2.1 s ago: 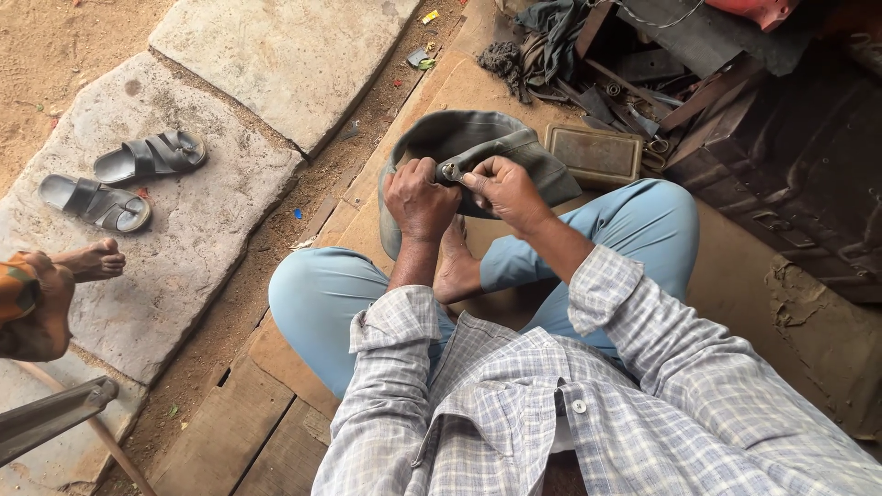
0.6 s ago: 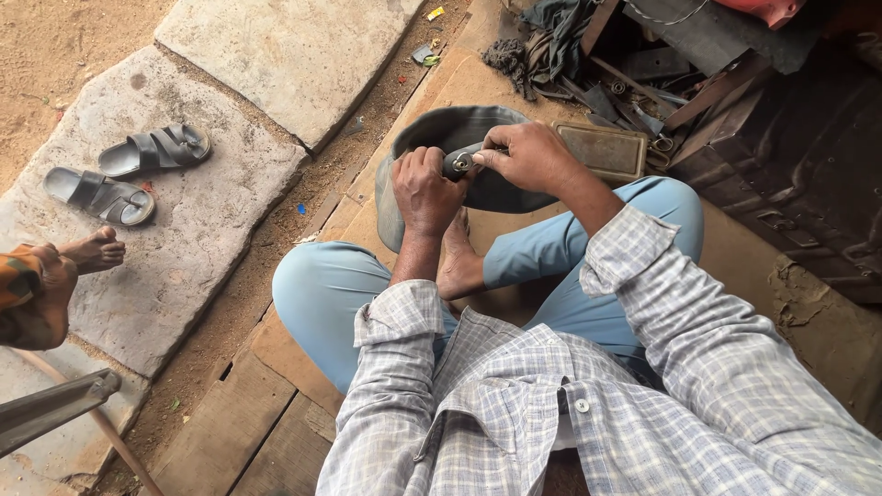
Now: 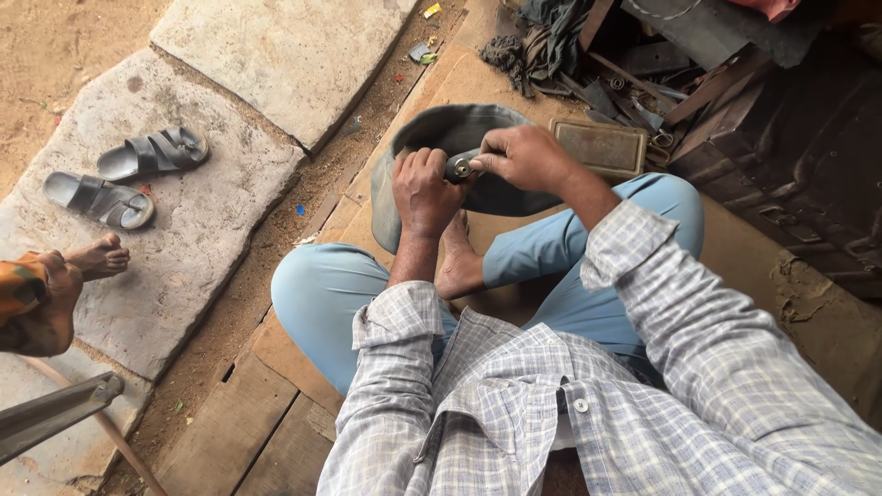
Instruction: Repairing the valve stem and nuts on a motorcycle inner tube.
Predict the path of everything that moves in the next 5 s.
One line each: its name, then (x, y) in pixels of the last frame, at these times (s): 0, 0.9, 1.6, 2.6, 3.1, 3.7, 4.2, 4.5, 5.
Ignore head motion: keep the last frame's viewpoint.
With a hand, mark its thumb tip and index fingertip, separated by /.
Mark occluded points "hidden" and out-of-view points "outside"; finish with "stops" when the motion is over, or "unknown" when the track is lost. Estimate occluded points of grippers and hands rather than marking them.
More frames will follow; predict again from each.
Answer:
small metal wrench: (489, 161) (502, 158) (512, 155) (515, 142) (514, 146) (514, 147) (505, 142) (502, 153) (488, 151)
left hand: (481, 166)/(443, 171) (475, 164)/(438, 166) (487, 169)/(441, 169) (488, 171)/(445, 183) (491, 172)/(449, 168) (461, 172)/(450, 159) (476, 166)/(449, 152) (478, 173)/(452, 142) (475, 179)/(459, 152)
right hand: (475, 167)/(488, 159) (485, 162)/(496, 169) (493, 154)/(503, 176) (504, 147)/(497, 141) (503, 154)/(495, 147) (507, 156)/(497, 143) (503, 147)/(496, 136) (491, 155)/(493, 148) (476, 157)/(486, 147)

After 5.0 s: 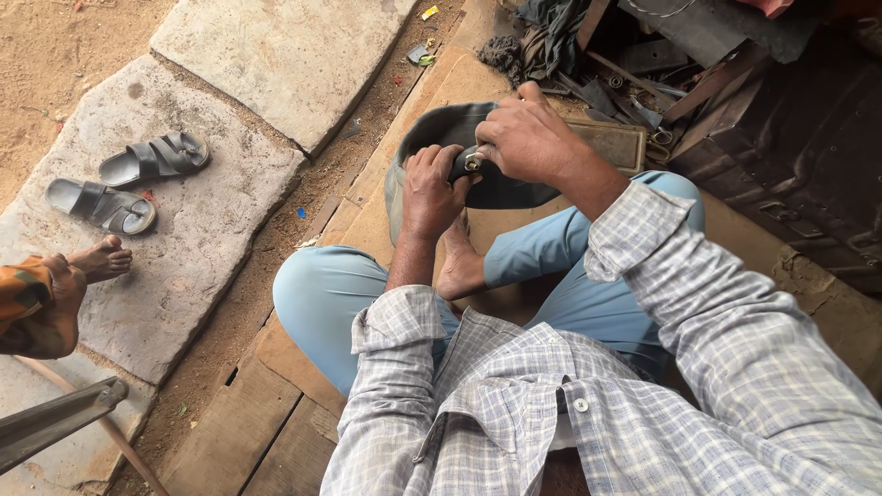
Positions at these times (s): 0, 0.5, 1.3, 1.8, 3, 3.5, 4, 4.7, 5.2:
small metal wrench: (489, 150) (490, 164) (478, 178) (468, 188) (484, 160) (488, 170) (484, 177) (515, 168) (491, 158)
left hand: (477, 179)/(460, 152) (476, 185)/(457, 159) (460, 163)/(439, 178) (435, 175)/(436, 174) (475, 177)/(455, 176) (480, 172)/(451, 180) (455, 168)/(444, 177) (485, 178)/(452, 173) (488, 184)/(458, 174)
right hand: (477, 157)/(487, 146) (482, 166)/(505, 159) (466, 175)/(476, 194) (470, 173)/(466, 202) (481, 174)/(503, 154) (481, 178)/(508, 162) (470, 178)/(482, 193) (508, 167)/(519, 190) (482, 165)/(500, 151)

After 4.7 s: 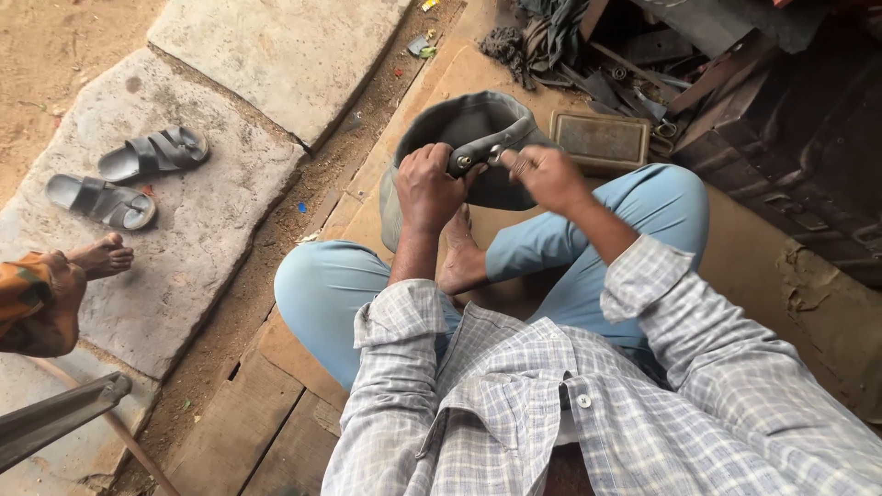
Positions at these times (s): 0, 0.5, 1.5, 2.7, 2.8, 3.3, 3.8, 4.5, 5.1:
small metal wrench: (513, 158) (489, 148) (490, 159) (514, 166) (502, 196) (515, 174) (543, 147) (502, 139) (501, 143)
left hand: (482, 169)/(449, 163) (486, 175)/(455, 164) (477, 164)/(454, 170) (482, 160)/(448, 164) (481, 156)/(453, 163) (479, 157)/(456, 155) (448, 156)/(459, 145) (464, 158)/(462, 148) (463, 156)/(462, 145)
right hand: (505, 157)/(517, 181) (480, 155)/(497, 141) (482, 171)/(506, 155) (494, 164)/(506, 197) (490, 186)/(488, 225) (498, 169)/(491, 186) (518, 147)/(522, 159) (492, 145)/(487, 167) (487, 156)/(481, 161)

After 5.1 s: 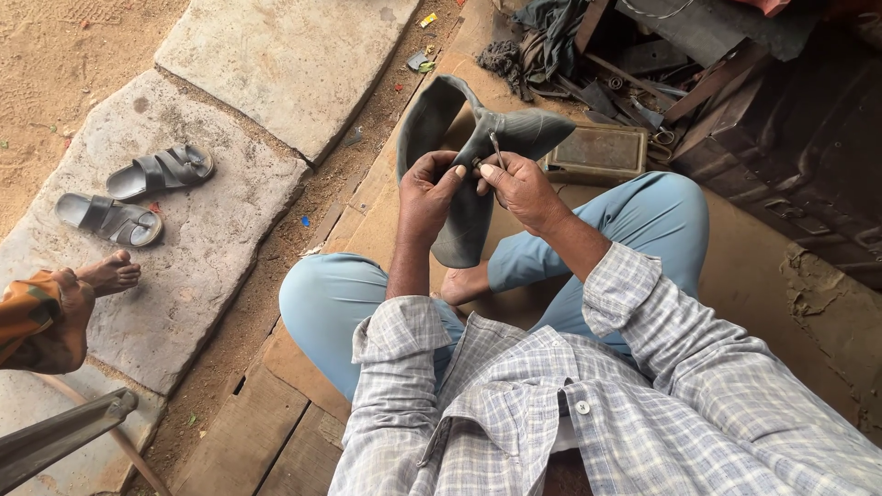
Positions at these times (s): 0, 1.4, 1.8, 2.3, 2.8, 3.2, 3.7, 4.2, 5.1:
grey rubber inner tube: (473, 149) (489, 167) (494, 171) (468, 164) (460, 175) (471, 168) (475, 167) (476, 166) (471, 161)
small metal wrench: (499, 154) (564, 140) (551, 87) (531, 87) (494, 163) (501, 134) (508, 128) (510, 129) (497, 135)
left hand: (462, 169)/(461, 158) (459, 170)/(472, 170) (456, 168)/(467, 173) (417, 153)/(430, 136) (440, 157)/(440, 137) (460, 168)/(455, 135) (461, 171)/(458, 134) (461, 173)/(459, 134) (462, 170)/(445, 124)
right hand: (486, 168)/(481, 173) (537, 144)/(536, 150) (526, 97)/(521, 102) (506, 90)/(537, 96) (471, 164)/(491, 172) (476, 139)/(492, 150) (483, 133)/(490, 138) (483, 133)/(489, 136) (496, 131)/(493, 130)

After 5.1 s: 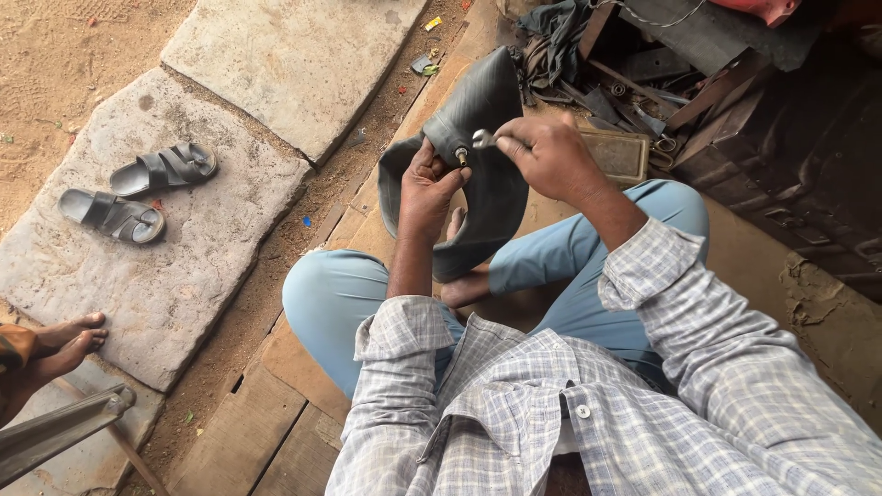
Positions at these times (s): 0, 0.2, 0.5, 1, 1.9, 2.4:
grey rubber inner tube: (477, 165) (473, 171) (473, 186) (470, 200) (462, 208) (461, 208)
small metal wrench: (504, 141) (489, 147) (491, 149) (493, 165) stops
left hand: (468, 174)/(452, 128) (468, 174)/(452, 130) (468, 179)/(453, 135) (468, 184)/(475, 154) (460, 178)/(462, 149) (458, 178)/(456, 149)
right hand: (504, 136)/(501, 135) (490, 149)/(497, 145) (495, 145)/(500, 149) (502, 158)/(513, 157) (482, 164)/(509, 165) (478, 157)/(498, 162)

